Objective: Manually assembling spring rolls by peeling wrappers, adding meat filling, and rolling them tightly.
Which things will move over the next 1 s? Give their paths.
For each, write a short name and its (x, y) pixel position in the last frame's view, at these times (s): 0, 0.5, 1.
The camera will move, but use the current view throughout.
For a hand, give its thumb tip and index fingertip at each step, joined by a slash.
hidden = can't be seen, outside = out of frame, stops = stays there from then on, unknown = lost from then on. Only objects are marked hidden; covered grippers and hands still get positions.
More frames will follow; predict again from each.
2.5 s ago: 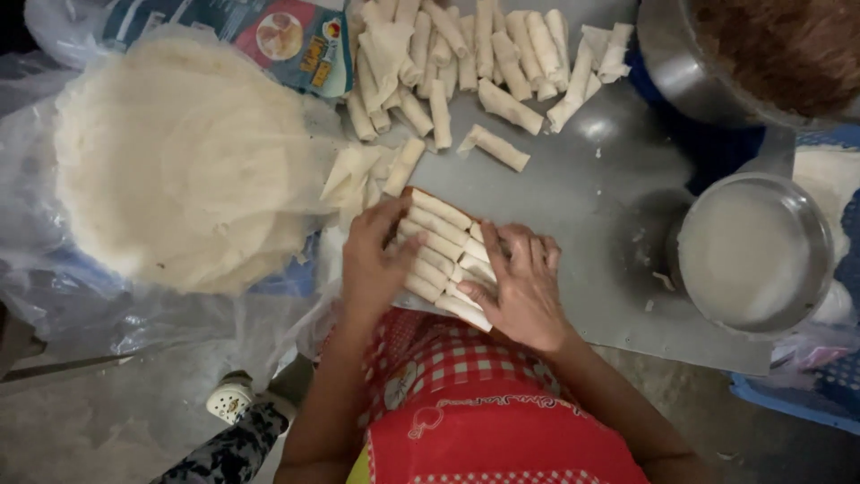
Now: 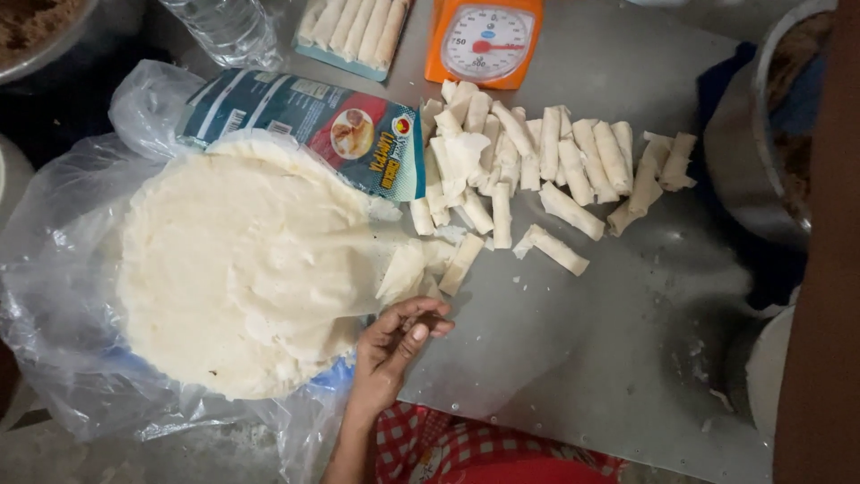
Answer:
left hand: (424, 328)/(435, 302) (447, 337)/(452, 309) (566, 149)/(553, 85)

